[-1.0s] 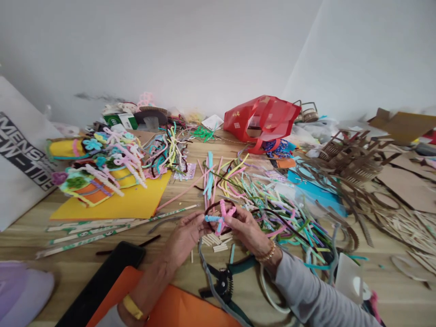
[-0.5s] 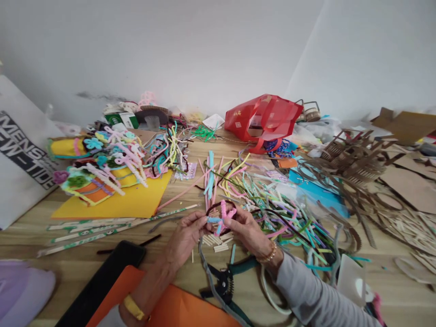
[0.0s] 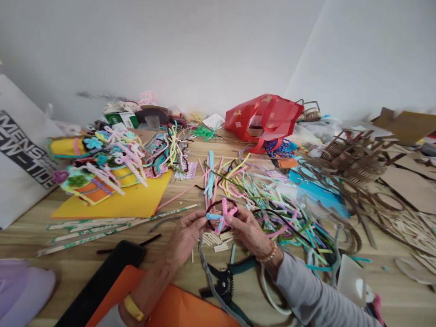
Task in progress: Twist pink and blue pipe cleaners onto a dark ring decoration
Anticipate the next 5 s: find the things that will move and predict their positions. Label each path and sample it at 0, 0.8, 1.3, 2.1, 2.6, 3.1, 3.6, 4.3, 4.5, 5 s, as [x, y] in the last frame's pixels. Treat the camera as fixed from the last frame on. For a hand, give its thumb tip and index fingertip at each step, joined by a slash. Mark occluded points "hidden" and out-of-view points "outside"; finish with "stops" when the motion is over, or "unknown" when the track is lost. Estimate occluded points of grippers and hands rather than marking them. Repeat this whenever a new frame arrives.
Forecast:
dark ring decoration with pink and blue pipe cleaners: [221, 218] [221, 218] [221, 218] [220, 238] [218, 241] [219, 241] [216, 227] [219, 224] [221, 226] [219, 235]
left hand: [209, 221]/[211, 216] [209, 220]/[210, 218] [211, 220]/[213, 216] [214, 225]/[214, 230] [217, 227]/[215, 230] [217, 226]/[212, 240] [209, 218]/[208, 220] [206, 216]/[209, 202] [213, 227]/[215, 205] [217, 235]/[224, 227]
right hand: [227, 218]/[224, 213] [226, 220]/[222, 214] [225, 220]/[222, 215] [223, 221]/[222, 225] [224, 225]/[223, 228] [224, 221]/[225, 227] [228, 213]/[220, 221] [229, 215]/[225, 219] [230, 216]/[225, 222] [225, 220]/[222, 233]

